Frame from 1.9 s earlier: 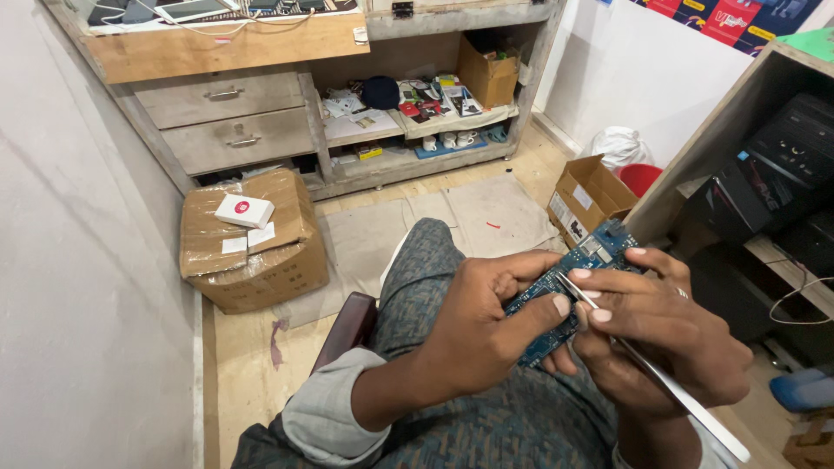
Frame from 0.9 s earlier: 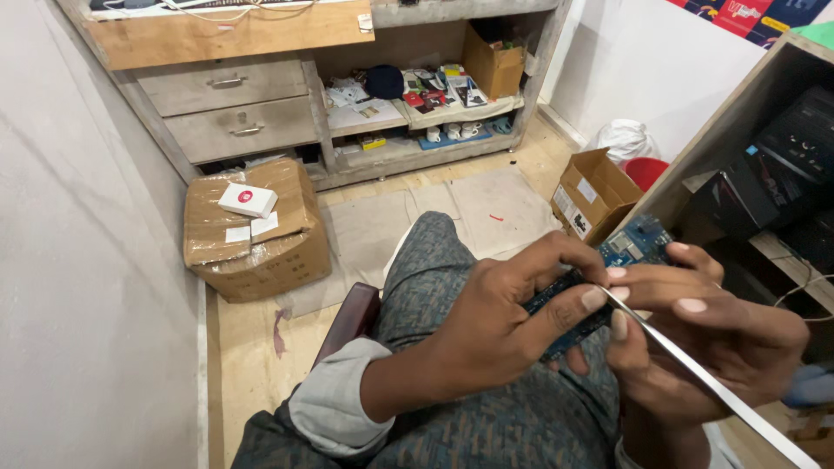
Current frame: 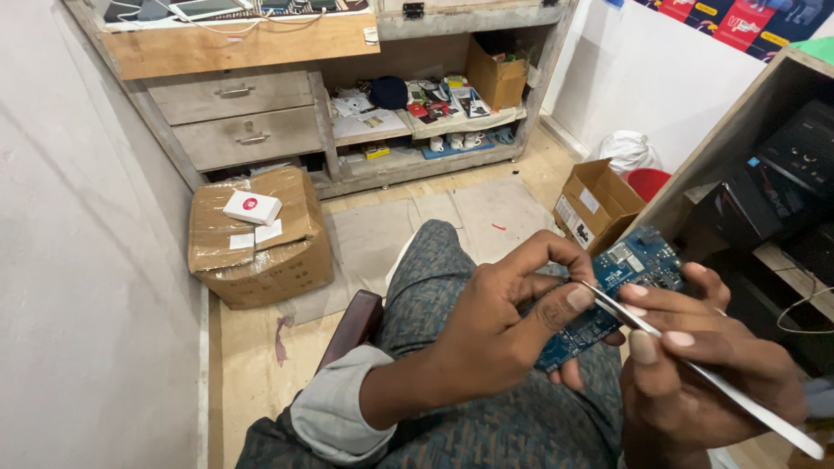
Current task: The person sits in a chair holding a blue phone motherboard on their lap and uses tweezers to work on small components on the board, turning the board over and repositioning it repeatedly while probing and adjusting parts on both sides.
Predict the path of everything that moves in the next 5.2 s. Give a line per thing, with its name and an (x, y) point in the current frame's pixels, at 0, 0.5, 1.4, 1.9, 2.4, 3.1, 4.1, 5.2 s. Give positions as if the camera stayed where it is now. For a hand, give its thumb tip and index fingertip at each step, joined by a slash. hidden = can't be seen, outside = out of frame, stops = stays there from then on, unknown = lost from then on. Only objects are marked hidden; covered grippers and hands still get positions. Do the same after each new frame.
blue phone motherboard: (601, 298) (595, 289) (589, 288) (594, 287) (591, 275) (588, 285) (579, 281) (573, 281)
long metal tweezers: (701, 370) (699, 360) (661, 375) (670, 370) (776, 343) (679, 361) (662, 345) (660, 346)
left hand: (583, 294)/(588, 281) (579, 281)/(587, 281) (579, 289)/(579, 284) (585, 290)/(588, 274) (579, 282)/(596, 255) (580, 298)/(595, 286) (572, 288)/(587, 273) (567, 288)/(584, 273)
right hand: (649, 328)/(687, 343) (648, 323)/(662, 321) (617, 325)/(630, 325) (629, 323)/(638, 328) (705, 315)/(700, 300) (630, 303)/(627, 286) (611, 290)/(611, 276) (603, 287)/(607, 278)

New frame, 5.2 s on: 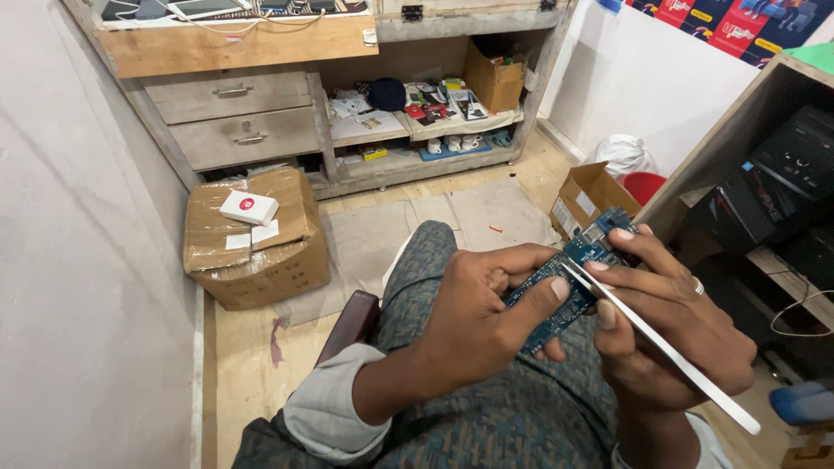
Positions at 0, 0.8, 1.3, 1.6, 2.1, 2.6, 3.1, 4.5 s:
long metal tweezers: (658, 344) (648, 340) (648, 341) (647, 339) (648, 343) (645, 344) (643, 344) (639, 336)

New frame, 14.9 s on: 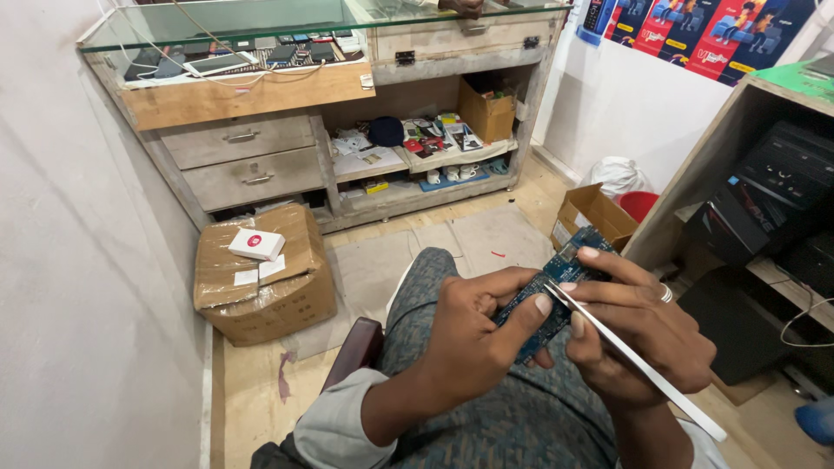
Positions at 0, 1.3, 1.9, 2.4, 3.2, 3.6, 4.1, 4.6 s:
blue phone motherboard: (551, 296) (555, 298) (561, 297) (552, 292) (575, 288) (607, 276) (603, 269) (600, 273)
long metal tweezers: (633, 358) (639, 362) (648, 367) (641, 356) (658, 349) (694, 332) (633, 273) (637, 287)
left hand: (548, 297)/(564, 288) (549, 300)/(566, 288) (554, 300)/(572, 290) (545, 299)/(563, 286) (539, 294)/(542, 258) outside/(723, 464) (363, 259)/(353, 246) (448, 299)/(445, 283)
right hand: (573, 300)/(579, 298) (579, 299)/(583, 300) (581, 301)/(590, 301) (575, 295)/(579, 295) (599, 291)/(602, 292) (639, 279)/(639, 292) (638, 285)/(625, 277) (631, 284)/(616, 284)

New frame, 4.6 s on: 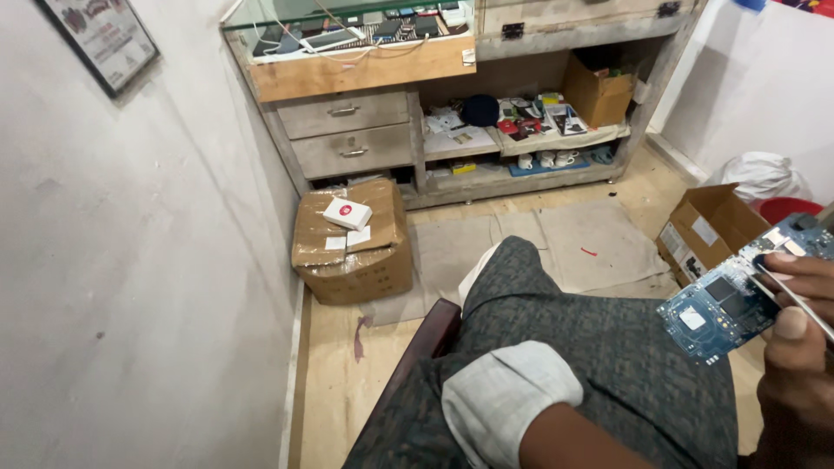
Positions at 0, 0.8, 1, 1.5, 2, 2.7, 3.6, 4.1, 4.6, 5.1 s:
blue phone motherboard: (747, 287) (756, 289) (763, 290) (745, 297) (731, 298) (722, 285) (729, 285) (724, 265) (727, 271) (734, 273)
long metal tweezers: (803, 311) outside outside outside outside (829, 396) (833, 391) outside outside outside
left hand: (553, 291)/(550, 274) outside outside (683, 279)/(671, 223) (728, 296)/(750, 287) (703, 271)/(741, 271) (713, 267)/(748, 264) (647, 212)/(653, 237) (702, 261)/(722, 249) (708, 272)/(725, 256)
right hand: (794, 306)/(769, 303) (802, 317)/(809, 322) (808, 315)/(815, 310) (788, 301)/(785, 310) (753, 308)/(760, 302) (747, 309)/(753, 303) (763, 301)/(767, 298) (760, 290)/(770, 290) (760, 290)/(770, 285) (763, 284)/(775, 282)

